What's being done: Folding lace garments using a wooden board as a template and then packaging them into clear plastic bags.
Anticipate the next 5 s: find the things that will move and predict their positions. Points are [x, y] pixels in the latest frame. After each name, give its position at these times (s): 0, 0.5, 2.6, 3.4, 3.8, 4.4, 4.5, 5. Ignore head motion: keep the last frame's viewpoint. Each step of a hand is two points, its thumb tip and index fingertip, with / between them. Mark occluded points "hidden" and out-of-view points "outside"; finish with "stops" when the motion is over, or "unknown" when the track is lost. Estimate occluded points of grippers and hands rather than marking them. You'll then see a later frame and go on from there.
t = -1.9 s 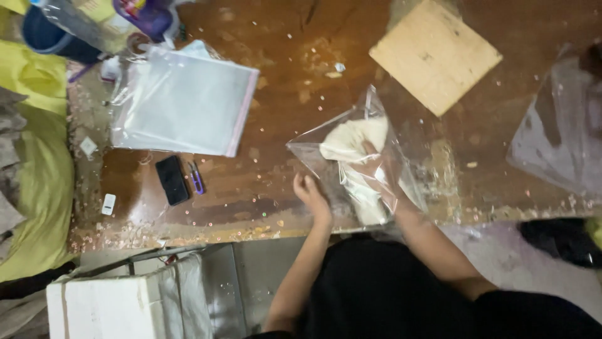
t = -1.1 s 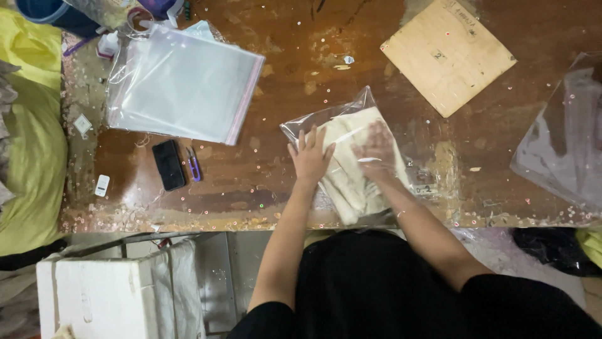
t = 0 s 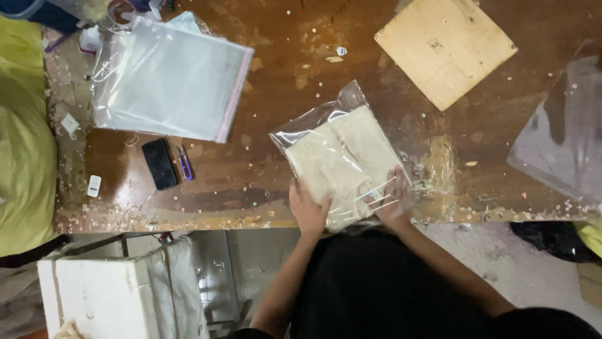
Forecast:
cream lace garment: [346, 166] [367, 127] [332, 120] [332, 139] [350, 125] [336, 69] outside hidden
clear plastic bag: [342, 158] [365, 119] [333, 129] [332, 141] [351, 127] [336, 71] outside hidden
left hand: [335, 200]/[310, 182] [401, 187]/[391, 164] [291, 198]/[297, 190] [298, 182]/[293, 182] [370, 178]/[372, 169] [303, 153]/[305, 152] [297, 152]/[299, 151] [320, 168]/[322, 167]
right hand: [361, 202]/[390, 175] [376, 188]/[379, 185] [398, 187]/[387, 173] [382, 180]/[382, 169] [338, 211]/[344, 202] [337, 114]/[336, 109] [339, 20]/[338, 10] [349, 140]/[340, 130]

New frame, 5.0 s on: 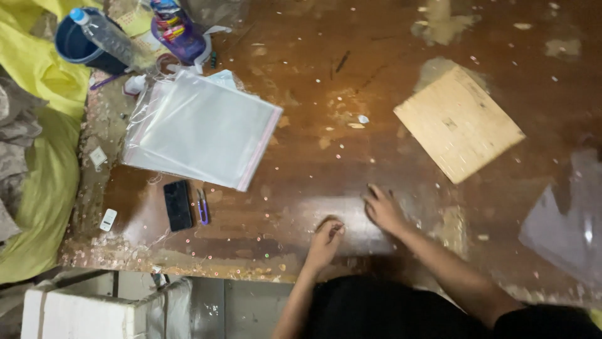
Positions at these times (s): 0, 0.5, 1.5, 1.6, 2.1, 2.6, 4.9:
cream lace garment: hidden hidden outside outside outside outside [373, 67]
left hand: [343, 229]/[344, 227] [404, 313]/[407, 308] outside outside outside outside [129, 76]/[128, 58]
right hand: [370, 202]/[361, 191] [430, 314]/[436, 302] outside outside outside outside outside

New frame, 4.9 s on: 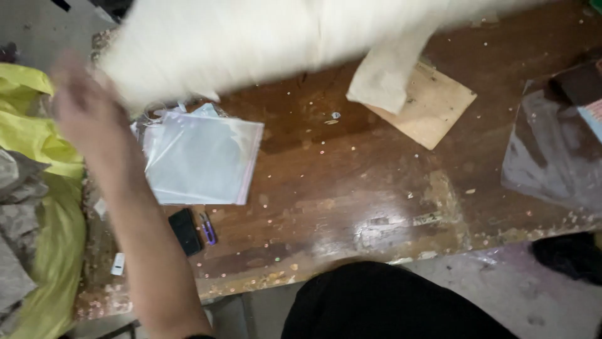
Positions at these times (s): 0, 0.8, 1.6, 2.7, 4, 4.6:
cream lace garment: [277, 36] [347, 143] [351, 166] [353, 156] [341, 167] [343, 175]
square wooden board: [425, 105] [425, 105] [425, 105] [422, 73] [328, 106] [325, 117]
left hand: [102, 76]/[100, 66] [262, 222]/[263, 224] [268, 248]/[265, 258] [347, 228]/[340, 203] [307, 146]/[302, 138] [269, 249]/[258, 246]
right hand: [550, 32]/outside [474, 178]/[473, 179] [474, 213]/[475, 216] [434, 89]/[452, 91] [341, 150]/[344, 138] [322, 164]/[326, 151]

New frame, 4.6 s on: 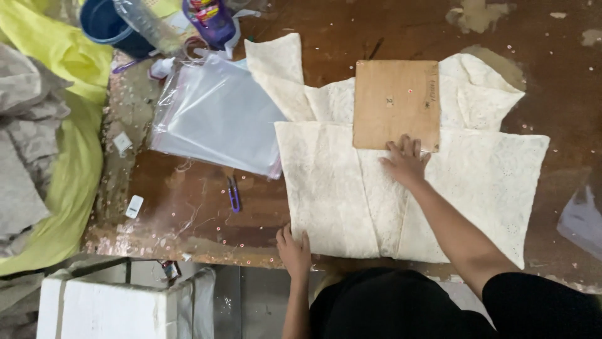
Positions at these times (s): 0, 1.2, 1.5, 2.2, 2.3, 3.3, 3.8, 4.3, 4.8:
cream lace garment: [400, 174] [405, 162] [396, 165] [435, 164] [438, 164] [456, 171] [450, 167] [453, 175] [451, 183]
square wooden board: [396, 105] [405, 86] stops
left hand: [304, 233]/[291, 226] [348, 217]/[342, 206] [327, 223]/[305, 212] [402, 239]/[405, 227] [416, 266]/[416, 247] [394, 253]/[391, 240] [405, 247]/[412, 227] [414, 248]/[421, 230] [417, 253]/[427, 235]
right hand: [380, 157]/[386, 142] [355, 149]/[356, 142] [289, 128]/[293, 124] [414, 193]/[417, 190] [399, 220]/[404, 216] [436, 230]/[431, 223] [490, 140]/[497, 137] [560, 185]/[582, 180] [512, 185]/[518, 179]

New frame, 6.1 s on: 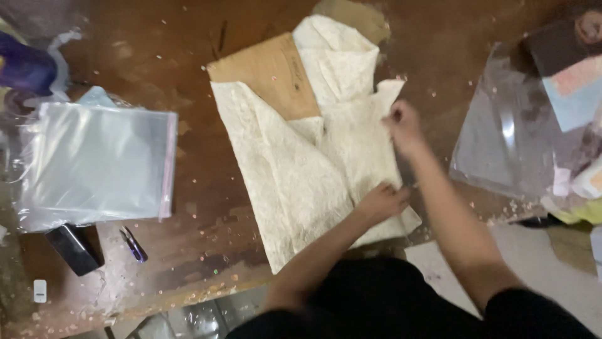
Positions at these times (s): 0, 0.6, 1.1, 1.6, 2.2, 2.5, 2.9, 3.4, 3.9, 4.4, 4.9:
cream lace garment: [315, 160] [291, 164] [297, 155] [275, 164] [273, 176] [269, 201] [273, 197] [258, 184] [259, 165] [247, 174] [247, 183]
left hand: [392, 203]/[397, 203] [279, 246]/[282, 241] [341, 211]/[328, 190] [294, 254]/[294, 248] [301, 265]/[298, 260] [286, 283]/[282, 277] [286, 277]/[285, 276] [263, 251]/[262, 249] [227, 122]/[226, 110] [145, 226]/[151, 220] [156, 244]/[152, 231]
right hand: [381, 122]/[384, 120] [250, 173]/[254, 170] [357, 105]/[368, 101] [255, 160]/[253, 151] [324, 266]/[320, 246] [328, 263]/[315, 258] [321, 259]/[316, 248] [259, 204]/[261, 177] [262, 197]/[262, 173] [264, 198]/[262, 175] [259, 181]/[256, 162]

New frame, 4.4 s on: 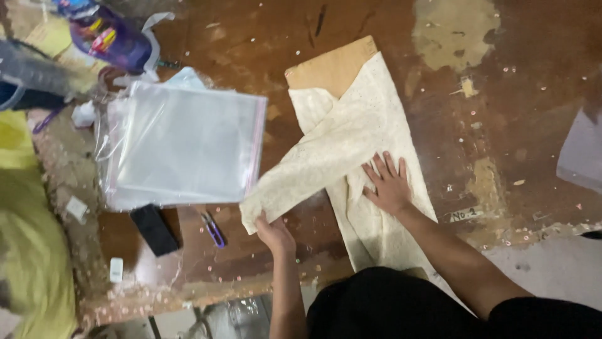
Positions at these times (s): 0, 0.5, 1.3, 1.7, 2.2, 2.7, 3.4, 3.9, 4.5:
cream lace garment: [357, 160] [362, 169] [378, 151] [378, 156] [369, 159] [351, 103] [377, 163] [377, 170] [376, 165]
square wooden board: [331, 69] [331, 69] [331, 69] [331, 69] [331, 69] [331, 69] [402, 230] [401, 234] [403, 224]
left hand: [262, 207]/[260, 202] [278, 225]/[264, 213] [410, 117]/[397, 93] [356, 161]/[355, 141] [350, 239]/[361, 227] [305, 98]/[298, 102] [330, 211]/[330, 202] [344, 216]/[331, 213] [343, 208]/[336, 207]
right hand: [363, 187]/[363, 163] [367, 168]/[363, 148] [359, 173]/[358, 162] [382, 206]/[375, 188] [434, 211]/[414, 206] [386, 73]/[394, 73] [436, 147]/[422, 140] [428, 179]/[436, 164] [426, 173]/[424, 169]

